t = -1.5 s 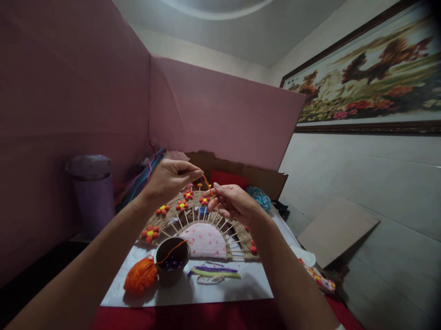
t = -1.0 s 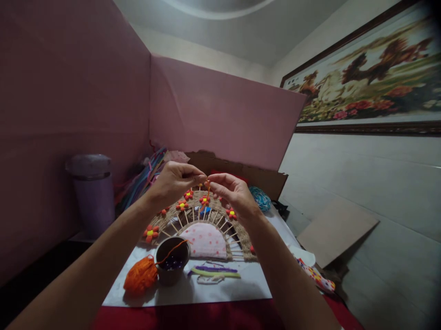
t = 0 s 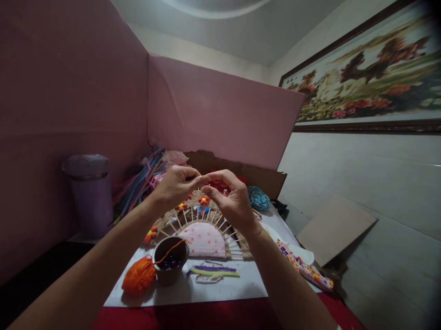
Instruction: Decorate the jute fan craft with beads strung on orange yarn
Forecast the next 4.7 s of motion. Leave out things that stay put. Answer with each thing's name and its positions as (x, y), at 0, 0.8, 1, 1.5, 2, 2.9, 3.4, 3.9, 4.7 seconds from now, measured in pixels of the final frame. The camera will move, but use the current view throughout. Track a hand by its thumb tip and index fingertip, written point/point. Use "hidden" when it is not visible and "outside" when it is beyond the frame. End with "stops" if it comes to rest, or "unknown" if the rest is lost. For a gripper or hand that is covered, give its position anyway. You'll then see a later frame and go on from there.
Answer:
orange yarn strand with beads: (207, 182) (204, 182) (203, 180) (206, 182) (220, 239) (220, 268) stops
left hand: (211, 178)/(200, 190) (201, 183)/(198, 188) (195, 179)/(191, 184) (194, 181)/(189, 187) (194, 225)/(201, 234) (198, 220)/(196, 222) unknown
right hand: (204, 186)/(205, 180) (211, 182)/(210, 183) (214, 181)/(212, 183) (215, 183)/(215, 185) (216, 238)/(217, 244) (245, 197)/(246, 202) (233, 196)/(234, 195) (248, 189)/(248, 195) (224, 224)/(226, 231)

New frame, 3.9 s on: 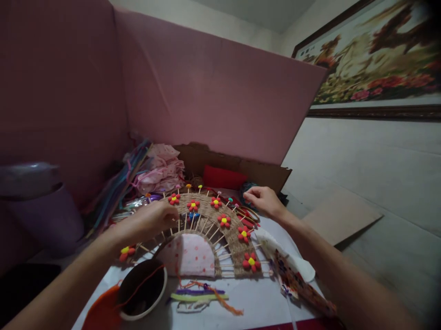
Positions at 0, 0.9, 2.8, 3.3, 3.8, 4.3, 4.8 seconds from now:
jute fan with flowers: (188, 229) (188, 230) (171, 175) (169, 177) (169, 177) (179, 203) (182, 225)
red paper strip: hidden hidden hidden hidden (185, 224) (218, 246) (203, 246)
right hand: (245, 194)/(244, 201) (211, 247)/(214, 254) unknown

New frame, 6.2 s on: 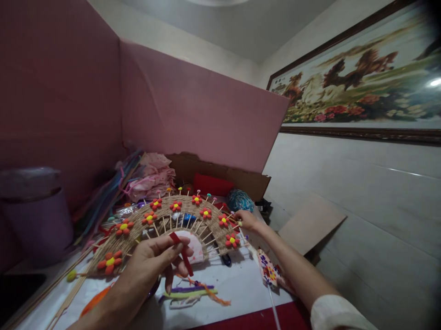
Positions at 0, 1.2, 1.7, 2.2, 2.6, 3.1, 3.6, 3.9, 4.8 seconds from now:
red paper strip: (183, 254) (196, 263) (184, 267) (199, 240) (186, 237) (170, 235) (160, 228) (157, 228) (159, 244)
gold-handled scissors: (234, 219) (250, 229) (224, 247) (239, 244) (232, 248) (210, 256) (195, 280) (193, 282) (197, 278)
left hand: (189, 243)/(192, 248) (195, 265)/(198, 241) (178, 245)/(179, 223) (199, 255)/(198, 253) (199, 240)/(197, 250) (179, 239)/(178, 244) (171, 236)/(168, 238) (169, 234)/(161, 236) (177, 243)/(176, 242)
right hand: (233, 218)/(233, 214) (234, 228)/(236, 225) (199, 261)/(212, 247) (211, 243)/(225, 240) (201, 251)/(216, 245) (181, 272)/(193, 253) (188, 302)/(180, 292) (187, 308)/(182, 299) (198, 292)/(177, 285)

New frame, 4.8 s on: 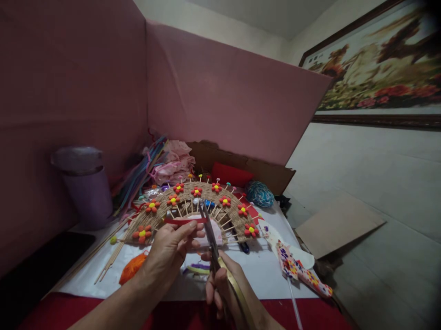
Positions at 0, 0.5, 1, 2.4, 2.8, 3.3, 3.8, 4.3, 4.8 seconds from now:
red paper strip: (184, 222) (187, 223) (186, 221) (187, 213) (187, 214) (189, 211) (189, 212) (187, 213) (195, 221)
gold-handled scissors: (217, 257) (218, 258) (220, 257) (213, 267) stops
left hand: (201, 223)/(199, 222) (202, 223)/(200, 221) (200, 222)/(196, 221) (195, 220)/(189, 228) (195, 219)/(190, 228) (195, 219)/(189, 228) (195, 220)/(190, 227) (193, 223)/(189, 229) (199, 230)/(195, 239)
right hand: (222, 269)/(200, 260) (223, 266)/(201, 264) (226, 267)/(204, 268) (221, 288)/(195, 268) (220, 287)/(196, 269) (220, 288)/(196, 271) (218, 293)/(195, 275) (207, 296)/(193, 276) (219, 295)/(193, 276)

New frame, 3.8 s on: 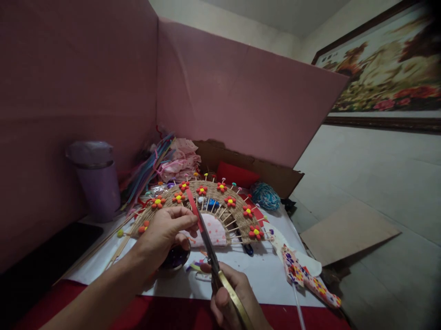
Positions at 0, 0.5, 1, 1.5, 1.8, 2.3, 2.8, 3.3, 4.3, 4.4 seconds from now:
red paper strip: (195, 210) (193, 210) (201, 219) (200, 219) (199, 225) (201, 228) (201, 231) (203, 236) (206, 241) (205, 239)
gold-handled scissors: (217, 269) (214, 270) (216, 268) (216, 270) (215, 273) (215, 271) (215, 274) (215, 273) (219, 267) (226, 262)
left hand: (201, 217)/(196, 225) (199, 221)/(195, 226) (205, 228)/(200, 237) (206, 223)/(200, 231) (200, 218)/(195, 225) (203, 221)/(198, 229) (202, 217)/(197, 225) (204, 222)/(200, 232) stops
right hand: (223, 293)/(198, 273) (212, 295)/(196, 274) (225, 295)/(197, 273) (213, 297)/(198, 274) (211, 302)/(196, 275) (218, 300)/(196, 278) (211, 300)/(197, 280) (221, 301)/(195, 280) (220, 288)/(203, 278) (225, 276)/(210, 266)

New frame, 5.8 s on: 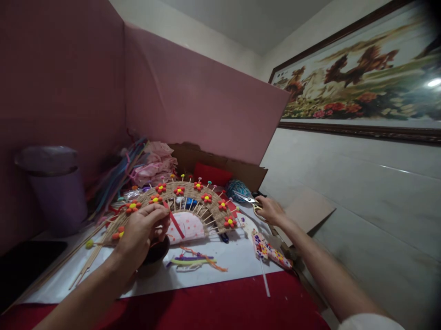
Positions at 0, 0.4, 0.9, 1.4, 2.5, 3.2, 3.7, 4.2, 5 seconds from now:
red paper strip: (176, 224) (179, 225) (182, 237) (191, 242) (199, 243) (197, 238) (192, 245) (186, 252) (187, 247)
gold-handled scissors: (254, 203) (234, 208) (239, 213) stops
left hand: (174, 209)/(165, 218) (178, 210)/(170, 220) (179, 220)/(173, 227) (173, 211)/(171, 223) (143, 260)/(148, 264) (201, 237)/(200, 247) (196, 252)/(193, 268) (195, 250)/(190, 261) (195, 252)/(192, 259)
right hand: (259, 210)/(253, 201) (234, 208)/(231, 201) (208, 225)/(202, 221) (200, 243)/(188, 243) (199, 251)/(190, 244) (203, 249)/(195, 249) (193, 268)/(192, 273) (191, 265)/(193, 272) (197, 268)/(191, 267)

